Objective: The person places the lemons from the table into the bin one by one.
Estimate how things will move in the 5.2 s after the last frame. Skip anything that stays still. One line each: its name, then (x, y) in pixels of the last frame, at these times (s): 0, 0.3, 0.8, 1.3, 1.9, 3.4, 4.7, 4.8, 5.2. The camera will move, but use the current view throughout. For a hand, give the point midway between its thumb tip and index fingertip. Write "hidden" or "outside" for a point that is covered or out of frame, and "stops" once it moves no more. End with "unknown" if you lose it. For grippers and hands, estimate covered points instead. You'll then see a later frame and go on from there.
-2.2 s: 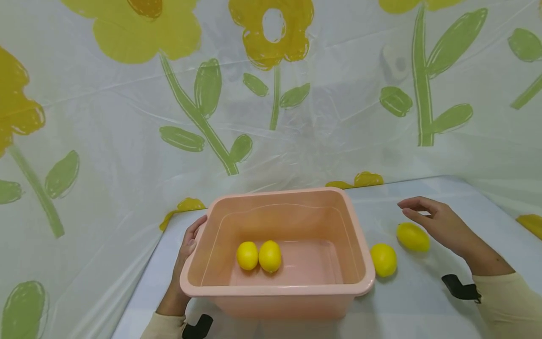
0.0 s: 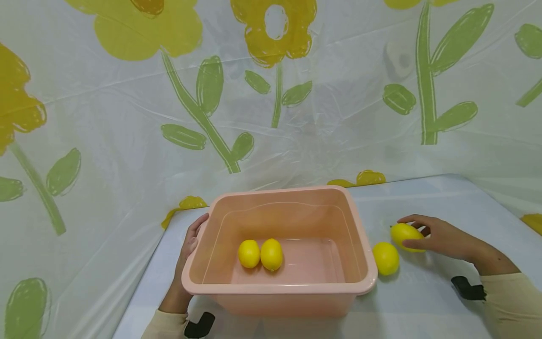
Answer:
yellow lemon: (407, 237) (406, 237) (399, 234) (395, 233) (391, 234) (391, 234) (364, 227) (360, 227) (346, 227)
right hand: (399, 235) (396, 234) (390, 232) (386, 232) (381, 234) (384, 235) (359, 232) (355, 232) (338, 231)

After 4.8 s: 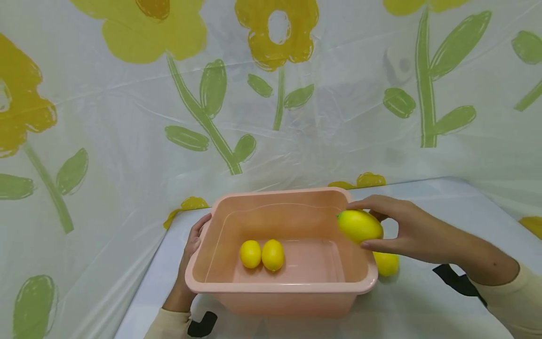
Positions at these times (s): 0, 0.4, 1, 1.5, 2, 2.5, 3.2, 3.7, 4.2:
yellow lemon: (360, 227) (346, 227) (319, 215) (291, 213) (272, 219) (263, 224) (257, 228) (252, 231) (253, 235)
right hand: (355, 232) (339, 231) (307, 219) (280, 220) (262, 226) (253, 231) (248, 233) (246, 236) (247, 240)

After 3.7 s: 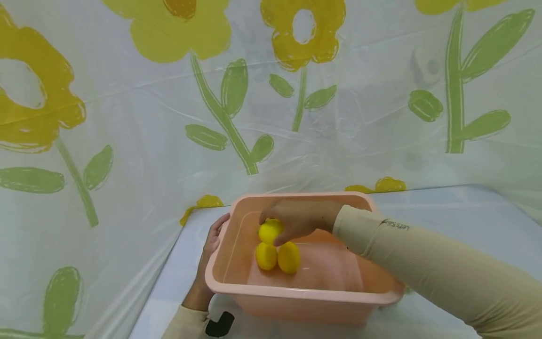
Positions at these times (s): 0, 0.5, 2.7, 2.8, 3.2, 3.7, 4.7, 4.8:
yellow lemon: (271, 233) (272, 237) hidden hidden hidden hidden (283, 257) (283, 257)
yellow lemon: (289, 258) (289, 258) hidden hidden hidden (306, 266) stops

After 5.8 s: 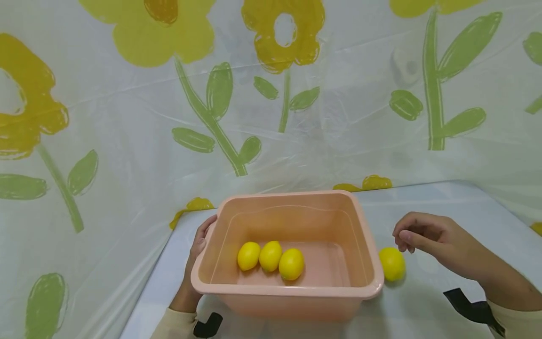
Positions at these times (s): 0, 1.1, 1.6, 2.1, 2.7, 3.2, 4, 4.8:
yellow lemon: (392, 265) (392, 265) (391, 265) (392, 267) (392, 267) (393, 266) (393, 255) (398, 244)
right hand: (399, 238) (389, 251) (386, 259) (384, 262) (384, 263) (387, 262) (388, 251) (392, 241)

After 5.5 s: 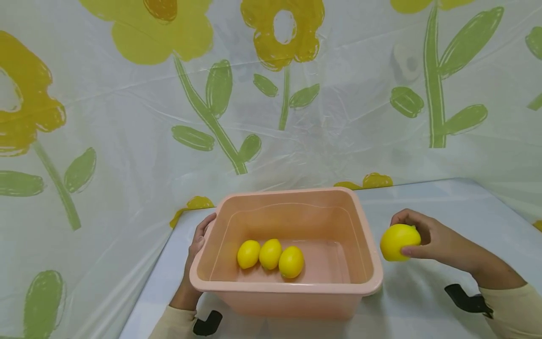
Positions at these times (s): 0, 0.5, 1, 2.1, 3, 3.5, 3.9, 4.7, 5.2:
yellow lemon: (400, 242) (401, 231) (389, 225) (341, 213) (305, 206) (286, 211) (277, 215) (260, 223) (257, 232)
right hand: (397, 240) (397, 229) (385, 222) (337, 212) (300, 208) (283, 211) (272, 214) (256, 224) (252, 235)

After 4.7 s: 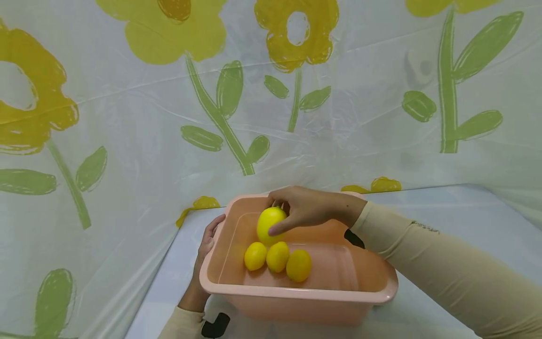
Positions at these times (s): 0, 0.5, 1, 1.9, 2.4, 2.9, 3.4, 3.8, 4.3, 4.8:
yellow lemon: (272, 226) (268, 235) (275, 245) (283, 249) (289, 251) (298, 262) (301, 252) (305, 258) stops
yellow lemon: (299, 266) (299, 266) (299, 266) (299, 266) (304, 270) (328, 283) (342, 291) stops
right hand: (266, 226) (262, 237) (270, 249) (279, 252) (284, 251) (295, 255) (289, 245) (283, 231) (315, 222) (380, 228)

